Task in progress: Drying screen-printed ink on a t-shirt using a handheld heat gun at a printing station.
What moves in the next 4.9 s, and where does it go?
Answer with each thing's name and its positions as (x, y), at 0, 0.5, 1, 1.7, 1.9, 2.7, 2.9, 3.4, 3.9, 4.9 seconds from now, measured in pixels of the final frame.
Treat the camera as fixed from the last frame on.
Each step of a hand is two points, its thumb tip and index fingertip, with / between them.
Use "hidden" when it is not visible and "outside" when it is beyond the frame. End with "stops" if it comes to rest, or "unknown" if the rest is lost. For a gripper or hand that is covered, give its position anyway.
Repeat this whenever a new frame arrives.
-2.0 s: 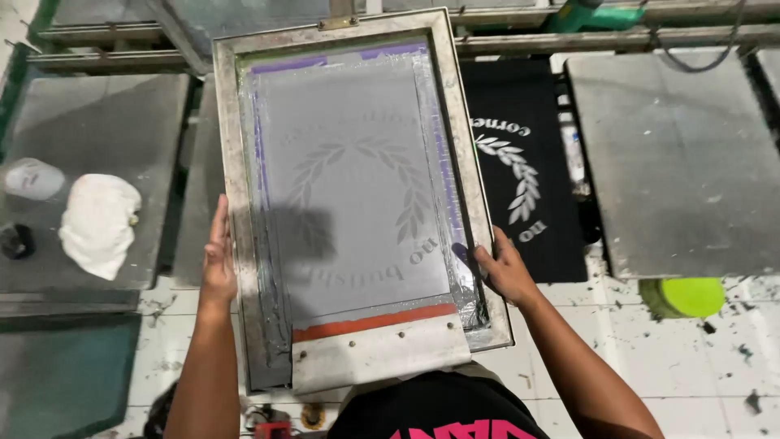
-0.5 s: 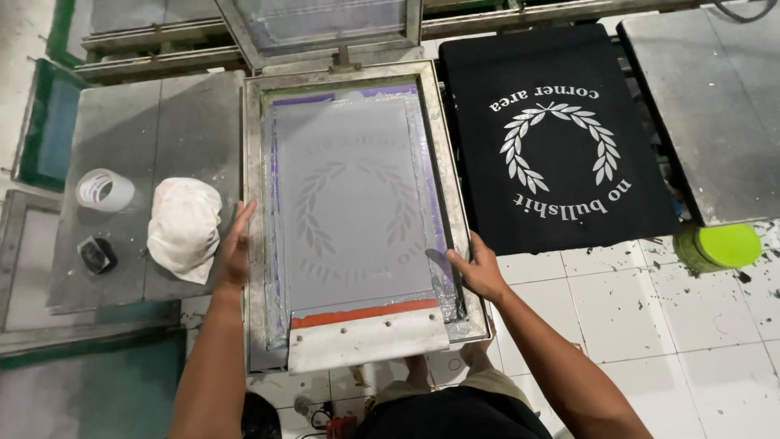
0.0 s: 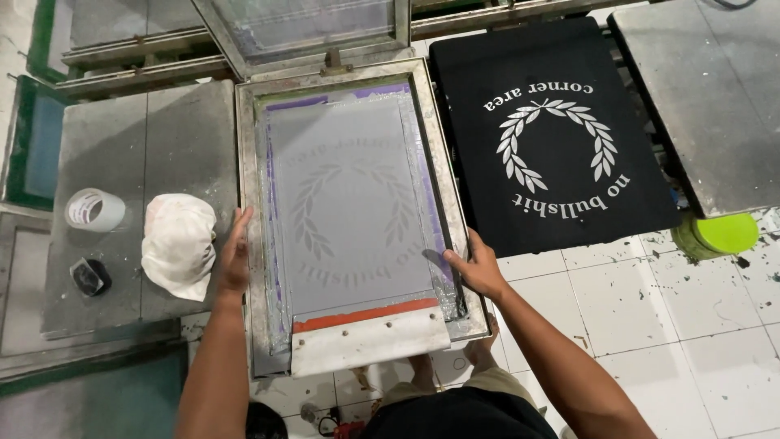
left hand: (239, 237)/(248, 202) (245, 233)/(253, 200) (256, 226)/(253, 201) (401, 259)/(398, 245) (480, 283)/(481, 266) (581, 256)/(580, 234) (590, 252)/(584, 231) (617, 159)/(607, 131) (624, 136)/(595, 117) (626, 141)/(595, 122)
right hand: (443, 255)/(459, 231) (440, 247)/(459, 223) (441, 242)/(460, 221) (501, 266)/(499, 255) (550, 280)/(569, 284) (678, 213)/(687, 189) (676, 214)/(681, 195) (669, 214)/(672, 196) (667, 212)/(669, 196) (660, 16)/outside

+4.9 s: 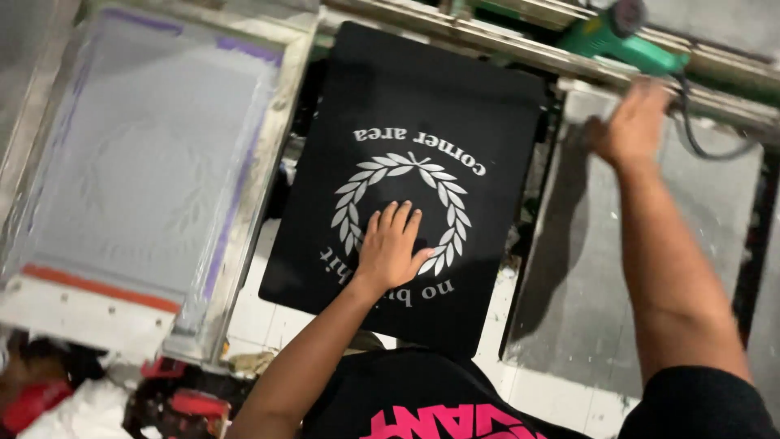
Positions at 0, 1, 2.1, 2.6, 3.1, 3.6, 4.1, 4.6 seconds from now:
green heat gun: (613, 39) (607, 30) outside (526, 184) (454, 199) (426, 199) (400, 217) (421, 216)
left hand: (432, 250)/(418, 212) (413, 292)/(400, 255) (358, 278)/(341, 240) (326, 265)/(311, 228) (309, 296)/(298, 237) (294, 316)/(297, 243) (293, 317)/(300, 241) (300, 326)/(312, 232)
right hand: (590, 120)/(641, 82) (613, 64)/(640, 37) (693, 40)/(696, 57) (569, 215)/(579, 172) (497, 239)/(504, 212) (466, 244)/(473, 210) (438, 251)/(442, 221) (456, 247)/(462, 220)

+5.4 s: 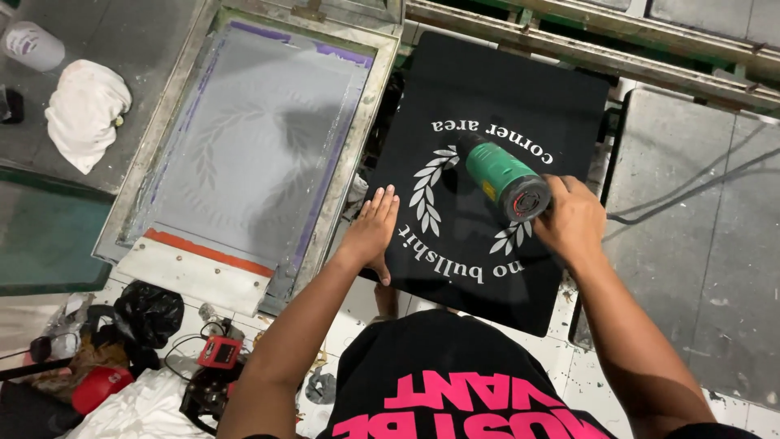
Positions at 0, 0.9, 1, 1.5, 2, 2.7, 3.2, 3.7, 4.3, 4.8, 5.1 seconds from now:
green heat gun: (505, 178) (501, 166) (510, 163) (531, 190) (545, 196) (593, 192) (604, 201) (599, 227) (589, 288) (562, 332) (566, 336)
left hand: (384, 279)/(397, 199) (386, 286)/(396, 200) (388, 286)/(397, 198) (388, 287)/(397, 199) (388, 286)/(397, 200) (397, 277)/(398, 199) (398, 278)/(397, 199) (398, 278)/(397, 201) (408, 286)/(407, 251) (409, 318)/(403, 272) (410, 322)/(404, 273)
right hand: (539, 213)/(544, 180) (526, 202)/(538, 177) (534, 206)/(547, 180) (557, 229)/(570, 207) (566, 229)/(582, 214) (614, 225)/(632, 215) (631, 234)/(645, 223) (633, 257)/(645, 244) (628, 333)/(631, 300) (596, 378)/(602, 348) (596, 384)/(606, 352)

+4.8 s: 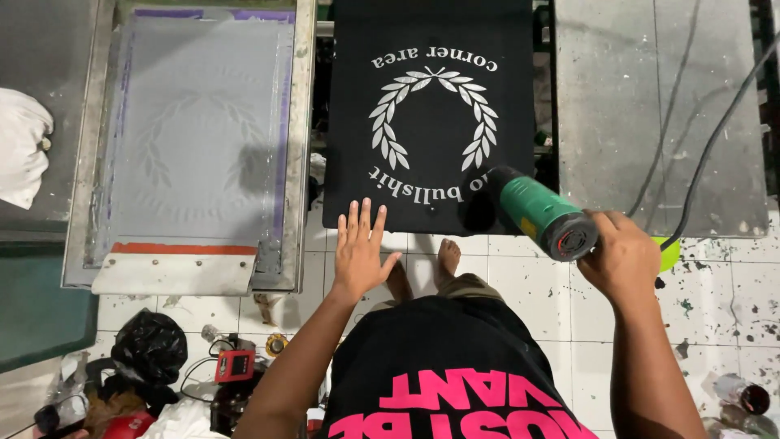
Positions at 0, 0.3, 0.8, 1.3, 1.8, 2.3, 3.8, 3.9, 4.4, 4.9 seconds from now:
green heat gun: (546, 216) (551, 220) (562, 224) (533, 236) (484, 246) (429, 243) (422, 243) (422, 241) (407, 223) (420, 236)
left hand: (401, 251)/(383, 207) (404, 254)/(384, 208) (405, 254)/(384, 217) (414, 262)/(388, 218) (394, 260)/(372, 220) (365, 273)/(364, 222) (352, 268)/(358, 212) stops
right hand: (586, 246)/(585, 216) (589, 254)/(590, 221) (598, 256)/(605, 226) (571, 258)/(574, 234) (522, 267)/(520, 242) (471, 261)/(464, 243) (467, 261)/(455, 241) (467, 259)/(455, 240) (454, 241)/(441, 222) (461, 256)/(450, 231)

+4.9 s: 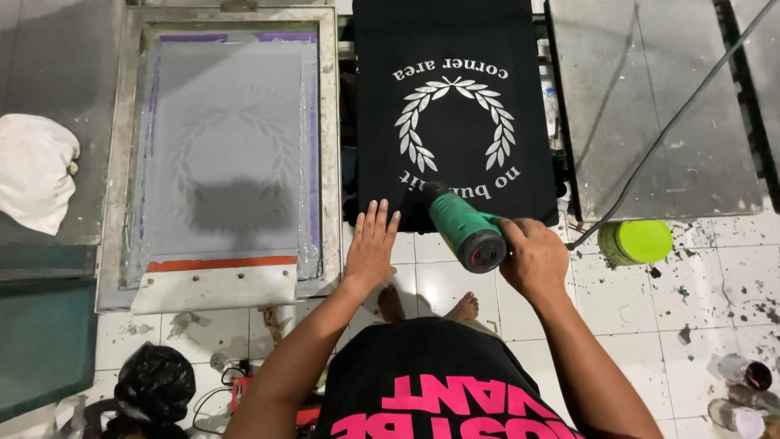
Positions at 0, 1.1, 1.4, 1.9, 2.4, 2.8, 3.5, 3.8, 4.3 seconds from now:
green heat gun: (467, 229) (443, 176) (464, 150) (535, 106) (563, 79) (536, 80) (469, 80) (461, 66) (448, 80)
left hand: (395, 271)/(397, 213) (393, 268)/(397, 212) (397, 263)/(396, 211) (419, 233)/(402, 210) (411, 204)/(398, 193) (403, 140)/(396, 109) (383, 119)/(384, 94) (382, 123)/(382, 96) (386, 128)/(382, 96)
right hand: (509, 245)/(498, 221) (483, 193)/(478, 174) (499, 172)/(500, 150) (558, 137)/(571, 120) (582, 111)/(599, 103) (556, 114)/(573, 100) (491, 106)/(502, 89) (482, 96)/(492, 80) (472, 102)/(479, 87)

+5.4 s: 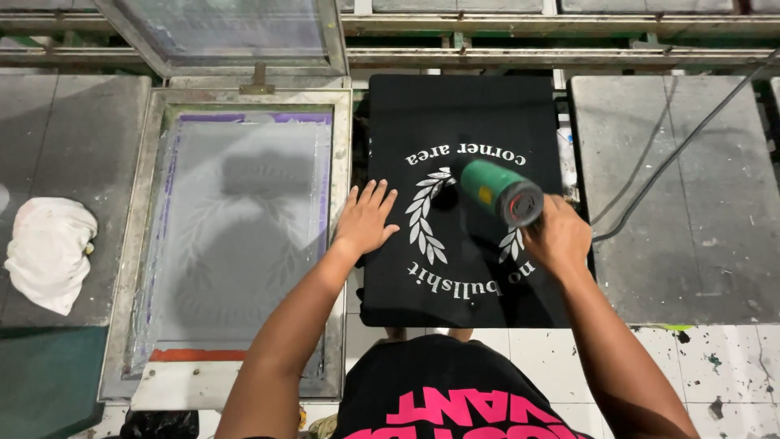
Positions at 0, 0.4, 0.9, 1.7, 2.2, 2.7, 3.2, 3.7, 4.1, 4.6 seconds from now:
green heat gun: (500, 191) (550, 210) (562, 224) (534, 210) (503, 194) (482, 191) (469, 189) (467, 197) (464, 191) (475, 192)
left hand: (398, 228)/(394, 192) (399, 227)/(395, 193) (397, 214)/(398, 189) (396, 220)/(399, 192) (404, 245)/(404, 211) (402, 247)/(400, 212) (402, 248)/(392, 211) stops
right hand: (523, 222)/(536, 205) (567, 242)/(583, 234) (580, 258)/(596, 255) (559, 238)/(571, 219) (530, 223)/(538, 195) (507, 216)/(515, 192) (502, 215)/(504, 188) (503, 221)/(502, 194) (500, 220)/(500, 189) (502, 219)/(516, 198)

